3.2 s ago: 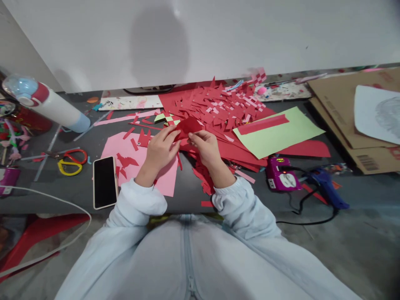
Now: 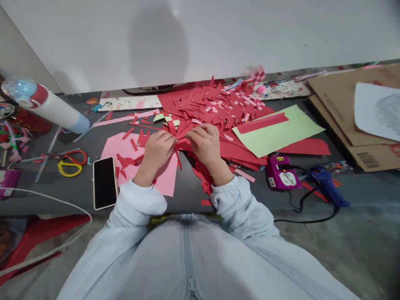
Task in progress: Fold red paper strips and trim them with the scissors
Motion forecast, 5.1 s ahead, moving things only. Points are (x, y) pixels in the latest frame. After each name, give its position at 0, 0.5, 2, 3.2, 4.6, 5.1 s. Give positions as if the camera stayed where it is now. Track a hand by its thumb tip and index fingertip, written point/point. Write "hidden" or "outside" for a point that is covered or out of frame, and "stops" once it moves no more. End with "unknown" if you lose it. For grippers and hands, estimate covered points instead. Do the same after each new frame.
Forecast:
long creased red paper strip: (184, 135) (191, 128) (200, 128) (181, 170) stops
left hand: (175, 141)/(176, 143) (168, 136)/(167, 140) (182, 148)/(181, 148) (179, 137)/(173, 139) (184, 141)/(177, 147) (182, 140)/(177, 145)
right hand: (188, 136)/(184, 138) (211, 123)/(207, 125) (212, 116)/(209, 126) (179, 155)/(182, 152) (181, 139)/(184, 140) (182, 138)/(185, 140)

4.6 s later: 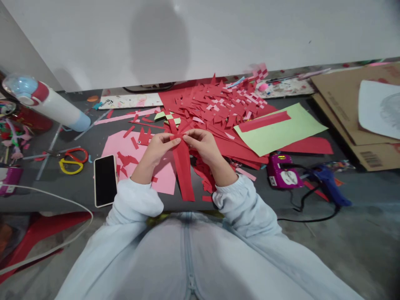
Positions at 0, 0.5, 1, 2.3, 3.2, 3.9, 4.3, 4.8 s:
long creased red paper strip: (183, 167) (184, 168) (185, 164) (190, 159) (186, 158) (182, 152) (179, 146) (176, 146)
left hand: (185, 139)/(178, 145) (183, 138)/(178, 143) (184, 137)/(173, 145) (185, 139)/(181, 139) (181, 136)/(178, 137) (182, 136)/(172, 144) (184, 137)/(170, 145) (180, 134)/(175, 140)

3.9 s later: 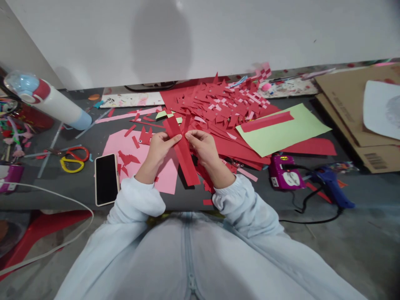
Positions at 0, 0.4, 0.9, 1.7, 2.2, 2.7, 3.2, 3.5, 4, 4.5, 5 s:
long creased red paper strip: (183, 152) (180, 146) (177, 145) (179, 140) (175, 138) (176, 136) (177, 136) (174, 129) (168, 126) (170, 122) (170, 116)

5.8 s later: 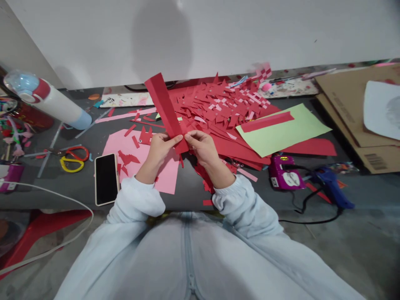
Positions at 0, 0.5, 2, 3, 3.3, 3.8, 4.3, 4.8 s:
long creased red paper strip: (167, 112) (170, 105) (172, 126) (192, 125) (199, 129) (189, 126) (200, 152) (186, 192)
left hand: (184, 136)/(181, 137) (184, 137)/(178, 140) (182, 133)/(179, 136) (193, 157)/(185, 156) (191, 147)/(180, 152) (182, 137)/(182, 137) (194, 157)/(192, 161) (173, 182)/(175, 178)
right hand: (185, 135)/(187, 137) (184, 136)/(186, 139) (188, 132)/(191, 135) (199, 123)/(199, 129) (198, 125)/(200, 128) (198, 126)/(202, 122) (210, 160)/(203, 155) (196, 191)/(193, 192)

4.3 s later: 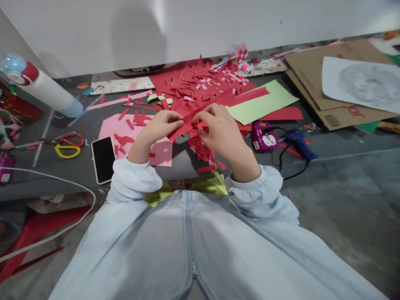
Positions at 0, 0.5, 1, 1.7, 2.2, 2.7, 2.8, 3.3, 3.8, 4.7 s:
long creased red paper strip: (189, 120) (180, 162) (182, 165) (182, 164) (182, 163) (183, 163) (182, 163) (182, 163) (187, 162) (188, 161)
left hand: (184, 124)/(183, 129) (168, 153)/(170, 151) (174, 175)/(172, 170) (173, 172)/(173, 168) (178, 184)/(180, 171) (177, 183)/(177, 169) (177, 183)/(177, 169) (177, 185)/(177, 171) (176, 186)/(177, 171) (174, 186)/(174, 173)
right hand: (198, 126)/(192, 123) (189, 160)/(187, 163) (187, 168)/(183, 167) (179, 165)/(182, 167) (180, 164)/(184, 165) (180, 164)/(184, 165) (180, 164)/(184, 165) (180, 164)/(184, 164) (175, 163)/(178, 164) (172, 163)/(174, 165)

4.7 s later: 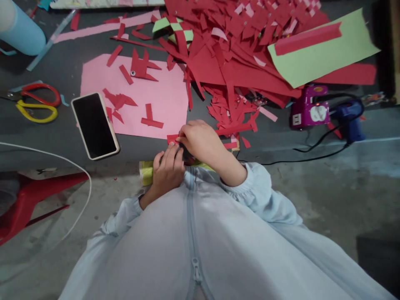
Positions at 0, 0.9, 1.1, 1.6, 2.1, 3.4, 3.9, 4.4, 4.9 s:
left hand: (181, 163)/(182, 148) (181, 160)/(180, 144) (181, 160)/(180, 143) (185, 159)/(181, 141) (187, 158)/(181, 141) (193, 160)/(185, 144) (192, 160)/(186, 145) (199, 162)/(196, 144) (202, 163)/(203, 143)
right hand: (181, 136)/(182, 138) (181, 138)/(183, 138) (191, 139)/(195, 140) (201, 135)/(206, 141) (202, 135)/(206, 137) (207, 139)/(211, 142) (209, 138)/(212, 142) (210, 137)/(212, 140) (218, 136)/(222, 140)

